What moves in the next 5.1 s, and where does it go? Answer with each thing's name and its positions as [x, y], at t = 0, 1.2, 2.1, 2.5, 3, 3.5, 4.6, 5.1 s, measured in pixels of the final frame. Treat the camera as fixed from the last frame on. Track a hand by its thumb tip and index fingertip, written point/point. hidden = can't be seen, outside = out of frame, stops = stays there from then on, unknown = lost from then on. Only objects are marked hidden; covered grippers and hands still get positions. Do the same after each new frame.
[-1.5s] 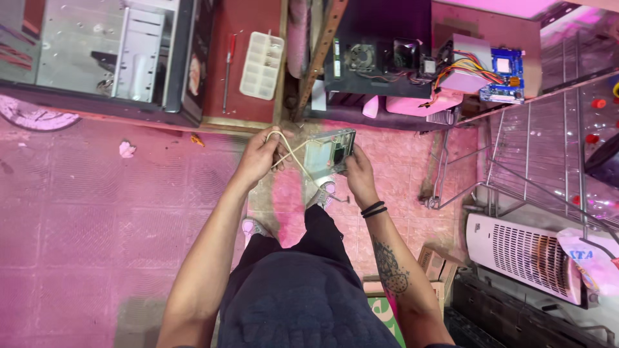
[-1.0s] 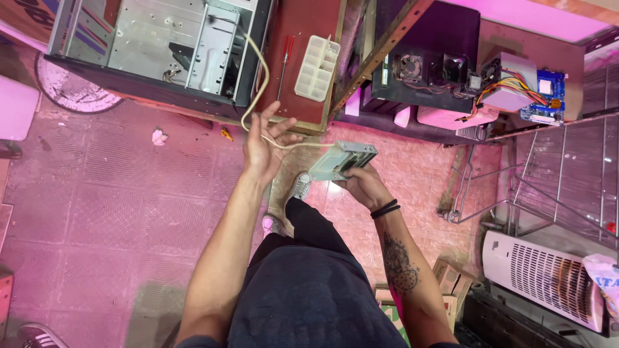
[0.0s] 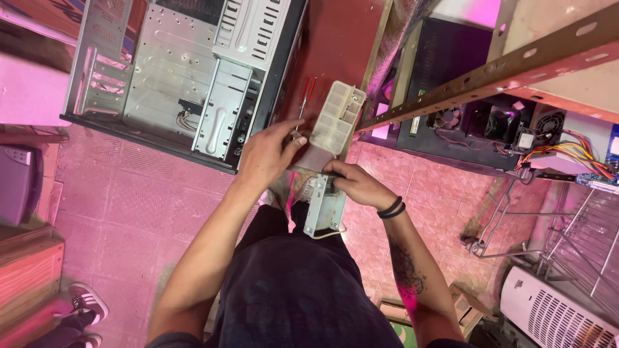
metal card reader with cable: [326, 206] [315, 154] [309, 109] [341, 116] [326, 120] [310, 113] [307, 113] [292, 111]
left hand: [303, 140]/[307, 127] [224, 82]/[233, 79] [197, 75]/[203, 86] [129, 70]/[135, 89] [86, 22]/[104, 31] [199, 91]/[190, 84] [265, 119]/[249, 84] [260, 120]/[240, 100]
right hand: [335, 188]/[319, 180] [316, 134]/[315, 135] [321, 114]/[311, 100] [353, 119]/[387, 101] [348, 124]/[344, 109] [312, 153]/[324, 131] [321, 127]/[326, 117] [307, 129]/[314, 119]

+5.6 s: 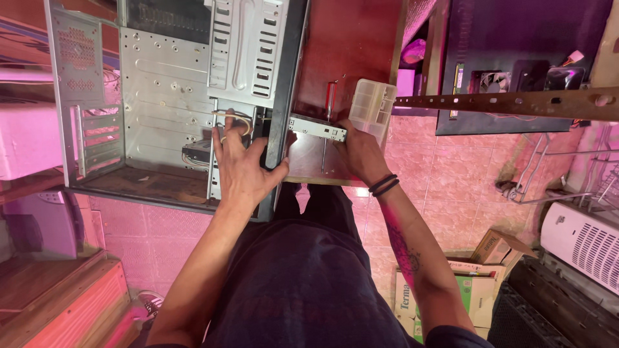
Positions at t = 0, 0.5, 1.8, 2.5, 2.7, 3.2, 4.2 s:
metal card reader with cable: [317, 129] [317, 127] [266, 116] [265, 115] [266, 117] stops
left hand: [285, 159]/[266, 142] [285, 159]/[265, 142] [206, 107]/[215, 108] [212, 110]/[217, 124] [214, 111]/[218, 112] [216, 112]/[220, 109] [178, 116]/[175, 117]
right hand: [335, 142]/[340, 129] [335, 144]/[341, 130] [291, 127]/[294, 113] [290, 128]/[293, 114] [291, 129]/[294, 115] [292, 129]/[295, 117] [340, 116]/[341, 111]

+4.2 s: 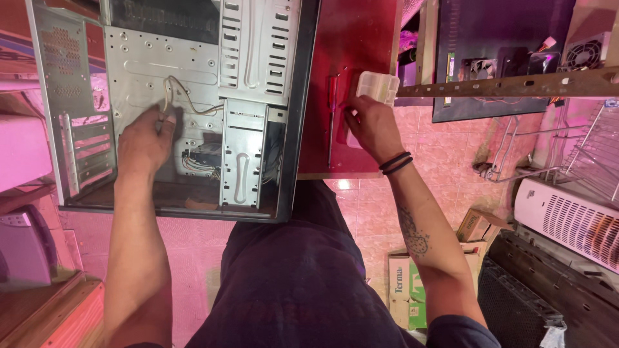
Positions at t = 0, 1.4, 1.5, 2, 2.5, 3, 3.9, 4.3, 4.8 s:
metal card reader with cable: [277, 115] [277, 115] [277, 115] [282, 118] [286, 116] [292, 117] hidden hidden hidden
left hand: [174, 119]/[169, 121] [189, 154]/[185, 144] [200, 135]/[191, 124] [221, 107]/[228, 111] [230, 105]/[231, 113] [234, 106]/[232, 116] [239, 107]/[236, 119] [237, 105]/[235, 117] [232, 103]/[229, 117]
right hand: [345, 110]/[346, 105] [342, 74]/[337, 70] [339, 81]/[339, 69] [347, 124]/[352, 116] [310, 145]/[319, 143] [267, 130]/[266, 119] [251, 115]/[248, 115] [247, 108]/[247, 112] [239, 117]/[237, 111]

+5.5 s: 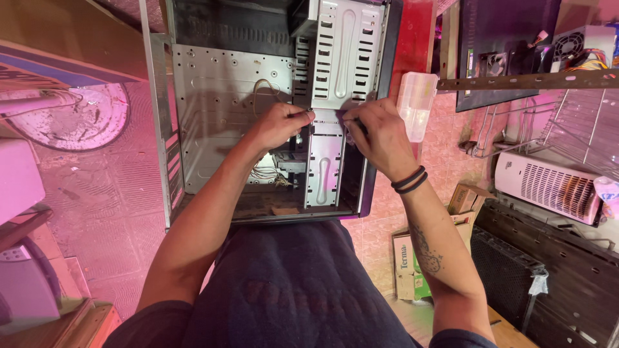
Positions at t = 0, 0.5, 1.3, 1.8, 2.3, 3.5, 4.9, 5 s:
right hand: [346, 123]/[346, 119] [361, 123]/[354, 121] [328, 124]/[325, 124] [332, 121]/[334, 127] [328, 121]/[329, 125] [323, 128]/[327, 123] [397, 133]/[400, 129] [396, 126]/[397, 123]

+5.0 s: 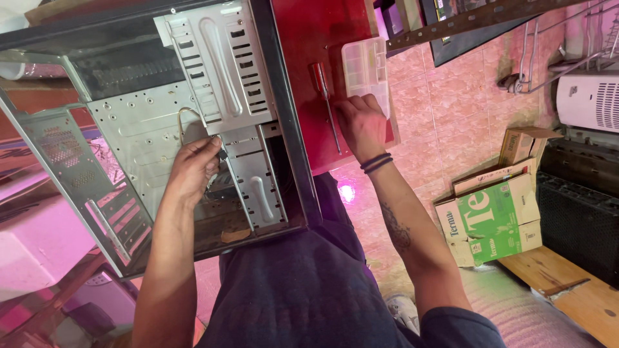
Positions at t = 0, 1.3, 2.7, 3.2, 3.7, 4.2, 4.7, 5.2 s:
metal card reader with cable: [270, 129] [257, 139] [253, 140] [251, 141] [253, 141] [255, 139] [256, 139] [266, 135]
red-handled screwdriver: [327, 102] [327, 102] [316, 84] [467, 103] [432, 82] [431, 80] [463, 85] [442, 92]
small silver screw: hidden hidden hidden hidden hidden hidden [399, 56] [372, 71]
left hand: [219, 140]/[221, 147] [211, 150]/[210, 154] [207, 150]/[206, 153] [205, 151]/[205, 156] [206, 149]/[206, 153] [209, 148]/[209, 152] [209, 148]/[209, 152] [215, 149]/[215, 160]
right hand: [338, 110]/[337, 108] [352, 106]/[361, 80] [331, 103]/[322, 85] [492, 102]/[498, 99] [450, 80]/[446, 76] [446, 77]/[443, 73] [494, 85]/[482, 82] [481, 92]/[468, 89]

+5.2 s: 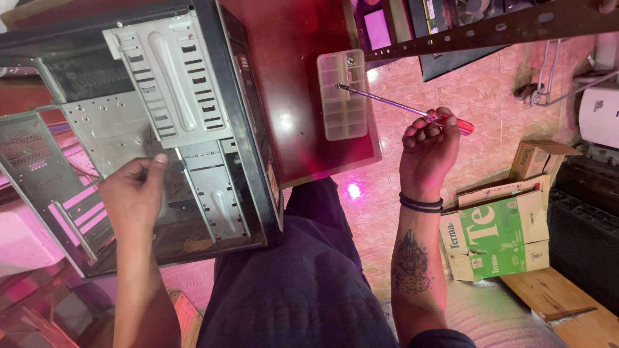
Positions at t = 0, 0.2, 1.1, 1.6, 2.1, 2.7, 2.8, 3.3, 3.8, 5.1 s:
red-handled screwdriver: [416, 112] [387, 117] [370, 130] [359, 128] [347, 136] [368, 136] [372, 136] [387, 141] [394, 158] [262, 178]
small silver screw: [339, 86] [315, 96] [308, 110] hidden hidden hidden hidden hidden [297, 119] [164, 137]
left hand: [169, 159]/[172, 169] [227, 130]/[223, 126] [276, 101]/[280, 117] [269, 102]/[272, 119] [259, 97]/[263, 117] [283, 107]/[283, 112] [290, 96]/[287, 107] [277, 95]/[282, 100] [279, 133]/[281, 120] [130, 153]/[139, 145]
right hand: [453, 118]/[440, 112] [424, 121]/[412, 117] [398, 135]/[387, 132] [380, 135]/[375, 129] [356, 146]/[357, 135] [385, 148]/[382, 138] [391, 148]/[388, 139] [408, 155]/[406, 145] [432, 178]/[424, 163] [272, 218]/[280, 204]

